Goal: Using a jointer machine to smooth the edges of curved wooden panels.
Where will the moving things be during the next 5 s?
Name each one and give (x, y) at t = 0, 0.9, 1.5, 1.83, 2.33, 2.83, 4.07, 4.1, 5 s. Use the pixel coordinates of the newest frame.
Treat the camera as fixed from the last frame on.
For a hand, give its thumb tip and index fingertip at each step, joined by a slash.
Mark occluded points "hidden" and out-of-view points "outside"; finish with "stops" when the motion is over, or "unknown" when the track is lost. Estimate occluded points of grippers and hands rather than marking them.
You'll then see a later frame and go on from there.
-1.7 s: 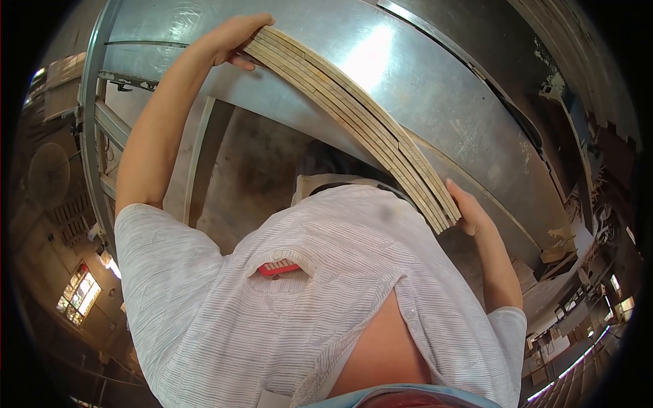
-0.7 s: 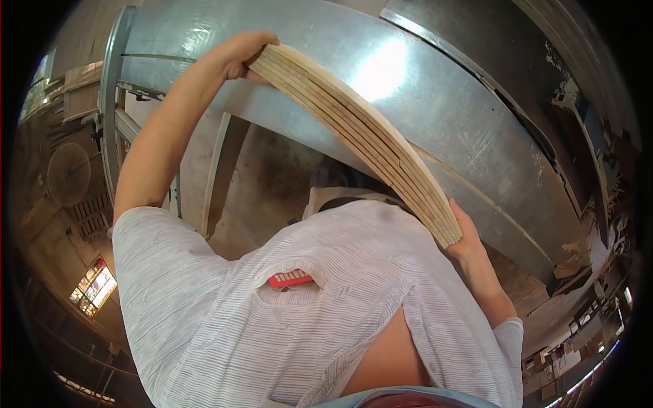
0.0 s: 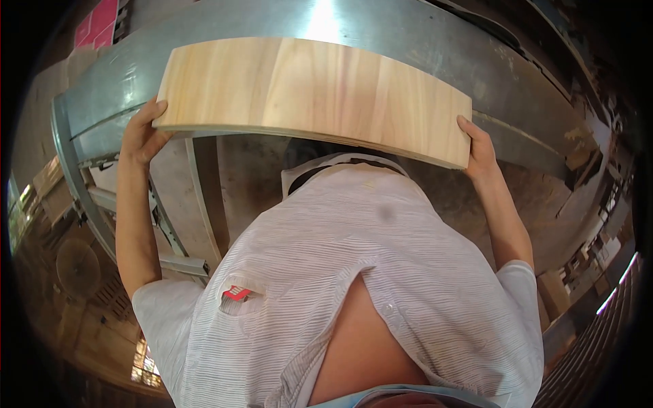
stack of light wooden panels: (318, 90) (415, 193) (500, 201) (538, 180) (560, 119) (555, 80) (557, 69) (558, 69) (551, 58)
left hand: (163, 98)/(180, 86) (282, 170)/(277, 111) (432, 172)/(411, 133) (508, 144)/(487, 121) (535, 102)/(525, 94) (549, 82)/(534, 82) (544, 62)/(535, 71) (544, 61)/(535, 71) (548, 75)/(528, 60)
right hand: (461, 118)/(443, 113) (513, 254)/(516, 229) (546, 229)/(543, 207) (574, 214)/(565, 201) (589, 149)/(579, 142) (584, 104)/(572, 96) (571, 112)/(559, 108) (569, 108)/(556, 105) (565, 82)/(552, 81)

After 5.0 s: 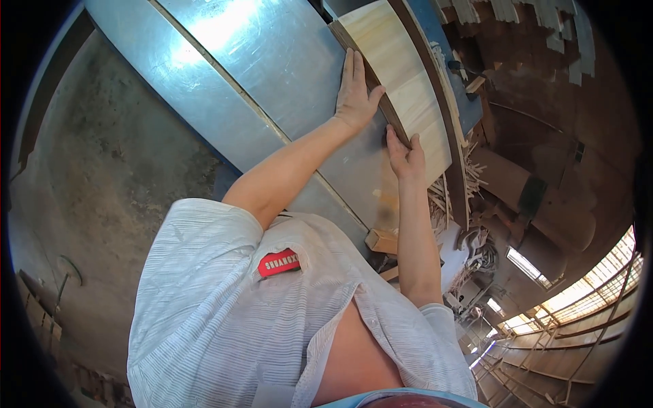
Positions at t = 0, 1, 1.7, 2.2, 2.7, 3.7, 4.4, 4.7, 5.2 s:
stack of light wooden panels: (405, 82) (404, 99) (393, 107) (404, 102) (402, 103) (408, 101) (398, 91) (397, 92) (395, 83)
left hand: (383, 87)/(355, 51) (384, 89)/(349, 50) (384, 89)/(360, 49) (383, 83)/(371, 53) (381, 83)/(368, 50) (362, 60)/(358, 59) (355, 57)/(346, 71) (377, 89)/(357, 78) (382, 80)/(349, 57)
right hand: (417, 133)/(397, 126) (400, 125)/(383, 120) (411, 148)/(394, 137) (395, 129)/(381, 117) (389, 121)/(388, 114) (423, 152)/(411, 151) (420, 144)/(404, 144) (422, 155)/(415, 152) (422, 152)/(415, 151)

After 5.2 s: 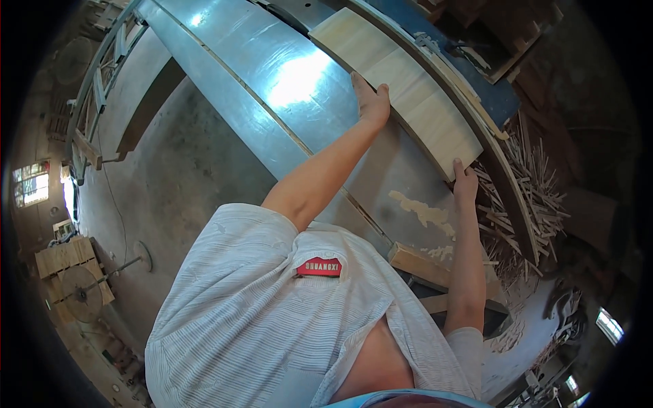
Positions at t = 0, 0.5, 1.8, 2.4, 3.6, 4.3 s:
stack of light wooden panels: (403, 87) (386, 68) (345, 37) (333, 28) (341, 38) (316, 20)
right hand: (458, 159)/(456, 164) (438, 134)/(438, 141) (408, 102)/(414, 101) (407, 71)/(389, 50) (394, 54)/(374, 35) (376, 37)/(355, 20)

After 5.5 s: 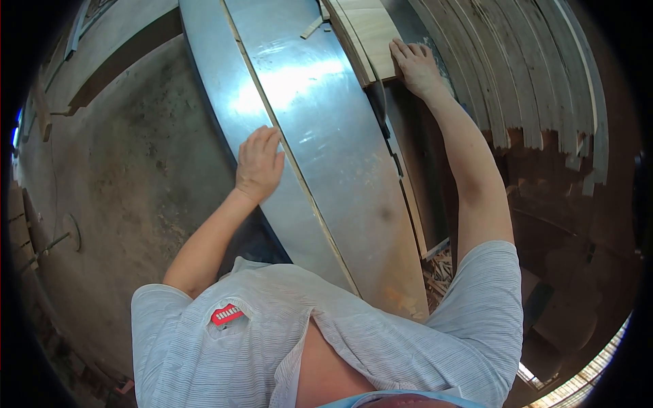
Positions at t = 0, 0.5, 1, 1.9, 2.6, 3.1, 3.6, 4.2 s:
stack of light wooden panels: (367, 31) outside stops
thin wooden offcut strips: (311, 28) (311, 28) (311, 28) (263, 30) outside (279, 61) hidden hidden
left hand: (281, 157)/(280, 134) (287, 166)/(286, 145) (296, 95)/(301, 72) (242, 28)/(246, 28) outside (238, 44)/(249, 39) (261, 363)/(275, 388) (246, 307)/(256, 313)
right hand: (405, 64)/(394, 42) outside (488, 109)/(466, 81) (276, 222)/(273, 213) (238, 206)/(242, 200) (231, 192)/(236, 180) (222, 252)/(229, 247) (227, 304)/(232, 300)

